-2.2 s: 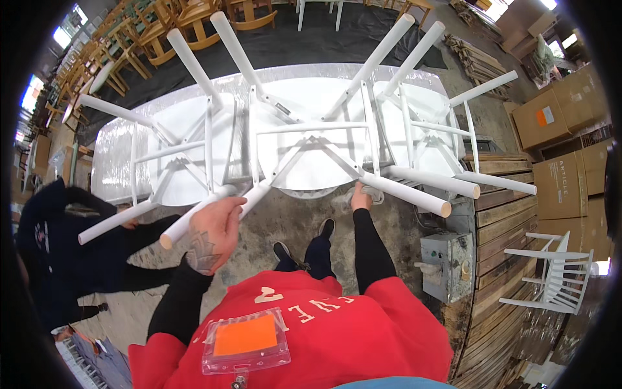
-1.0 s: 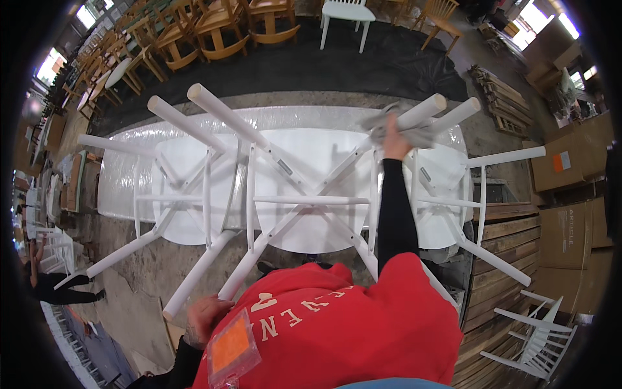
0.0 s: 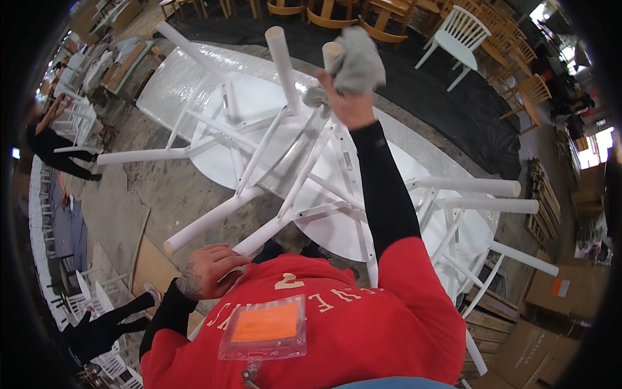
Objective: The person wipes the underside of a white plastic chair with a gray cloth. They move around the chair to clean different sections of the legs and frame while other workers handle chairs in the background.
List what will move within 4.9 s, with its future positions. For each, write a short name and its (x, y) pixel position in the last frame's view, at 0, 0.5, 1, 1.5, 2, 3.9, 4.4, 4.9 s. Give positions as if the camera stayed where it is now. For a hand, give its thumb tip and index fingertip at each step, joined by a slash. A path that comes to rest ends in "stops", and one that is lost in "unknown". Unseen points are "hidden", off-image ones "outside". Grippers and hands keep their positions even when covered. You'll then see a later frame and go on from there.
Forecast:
gray cloth: (356, 64) (354, 77) (349, 61) (341, 137) (312, 157) (314, 186) (423, 198) (428, 202)
left hand: (238, 276)/(247, 263) (240, 279)/(249, 266) (236, 271)/(246, 256) (243, 273)/(249, 256) (244, 273)/(249, 257) (226, 272)/(235, 256) (229, 267)/(237, 252) (226, 265)/(235, 252)
right hand: (326, 76)/(338, 65) (317, 89)/(338, 67) (333, 73)/(349, 61) (339, 120)/(342, 99) (315, 167)/(313, 155) (322, 196)/(317, 186) (422, 203)/(431, 189) (432, 192)/(442, 195)

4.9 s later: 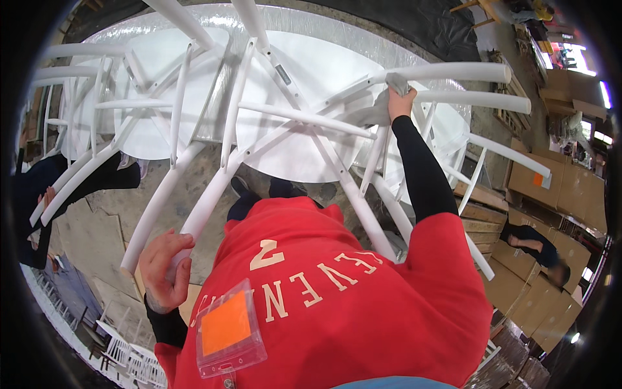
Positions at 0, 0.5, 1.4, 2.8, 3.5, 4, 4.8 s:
gray cloth: (387, 97) (369, 170) (302, 131) (311, 158) (298, 126) (351, 98) (336, 110)
right hand: (389, 86)/(401, 87) (367, 145)/(372, 140) (303, 144)/(308, 122) (311, 175)/(312, 169) (293, 141)/(308, 123) (339, 103)/(349, 101) (328, 117)/(340, 111)

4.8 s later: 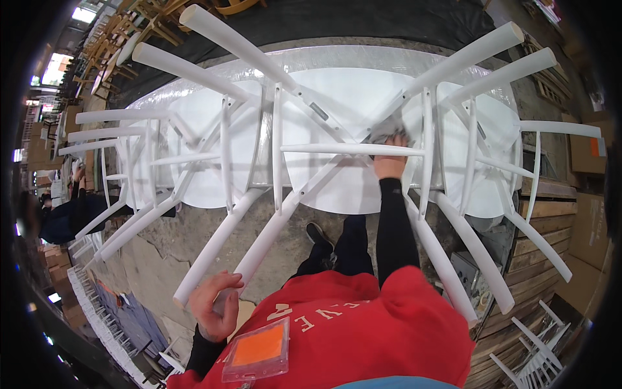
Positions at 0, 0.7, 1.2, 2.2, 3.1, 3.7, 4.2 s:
gray cloth: (387, 134) (369, 150) (298, 163) (343, 107) (349, 111) (310, 86) (367, 99)
left hand: (231, 292)/(236, 280) (239, 287)/(239, 276) (245, 289)/(242, 278) (259, 293)/(254, 277) (236, 295)/(238, 282) (234, 297)/(235, 282) (239, 297)/(237, 284)
right hand: (380, 143)/(391, 135) (364, 158)/(372, 142) (300, 168)/(300, 164) (348, 118)/(353, 110) (359, 101)/(355, 93) (306, 79)/(297, 74) (373, 80)/(375, 72)

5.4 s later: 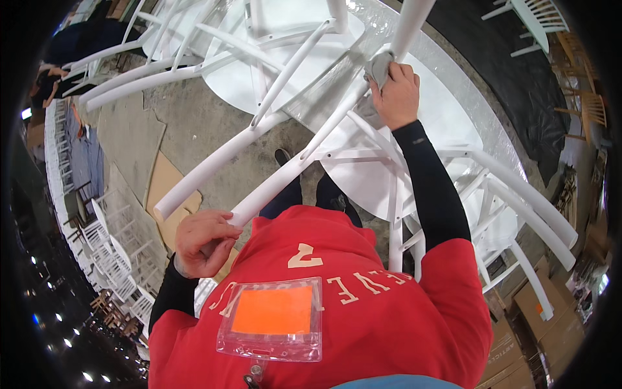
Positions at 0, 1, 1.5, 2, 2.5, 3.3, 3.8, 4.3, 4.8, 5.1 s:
gray cloth: (377, 74) (290, 167) (268, 170) (235, 156) (207, 145) (188, 144) (238, 122) (119, 80) (126, 81) (165, 66)
left hand: (229, 240)/(235, 233) (249, 225)/(258, 226) (232, 223)/(243, 217) (216, 258)/(218, 260) (195, 224)/(201, 215) (191, 204)/(207, 203) (202, 228)/(208, 216) (76, 98)/(74, 78) (87, 99)/(93, 70) (88, 97)/(98, 66)
right hand: (370, 85)/(373, 75) (299, 155)/(296, 149) (274, 159)/(286, 161) (308, 184)/(300, 173) (241, 163)/(258, 142) (231, 175)/(236, 155) (259, 162)/(254, 147) (117, 109)/(121, 98) (127, 93)/(128, 85) (160, 71)/(173, 64)

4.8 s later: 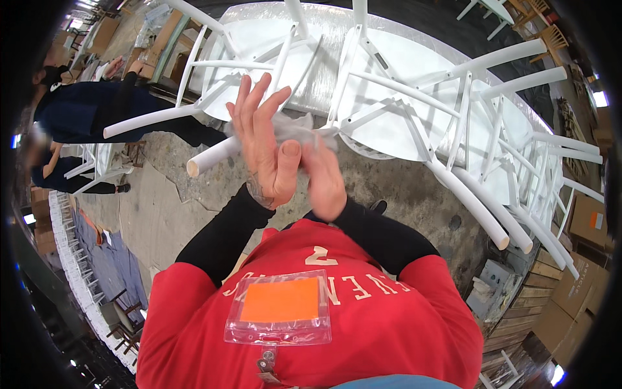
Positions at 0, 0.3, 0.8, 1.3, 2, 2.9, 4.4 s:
gray cloth: (296, 130) (336, 115) (347, 133) (363, 161) (379, 8) outside (530, 66)
left hand: (305, 142)/(292, 86) (329, 134)/(319, 80) (333, 134)/(323, 96) (341, 126)/(330, 90) (303, 124)/(300, 111) (307, 144)/(307, 133) (295, 142)/(291, 147)
right hand: (305, 148)/(300, 136) (340, 121)/(341, 114) (343, 108)/(325, 105) (386, 96)/(368, 93) (357, 10)/outside outside (520, 46)/(534, 56)

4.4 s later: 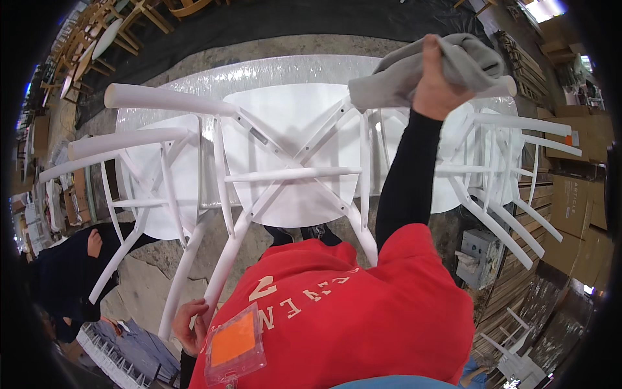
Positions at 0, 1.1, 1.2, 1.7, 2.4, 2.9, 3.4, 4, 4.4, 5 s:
gray cloth: (432, 70) (376, 139) (373, 147) (369, 185) (232, 173) (313, 170) (217, 159) (231, 166) (220, 214) (283, 124)
right hand: (408, 47)/(438, 46) (380, 118)/(379, 120) (366, 142)/(371, 136) (368, 174)/(386, 157) (250, 170)/(248, 162) (320, 176)/(313, 159) (217, 157)/(201, 141) (211, 159)/(218, 140) (218, 208)/(230, 205) (295, 143)/(287, 123)

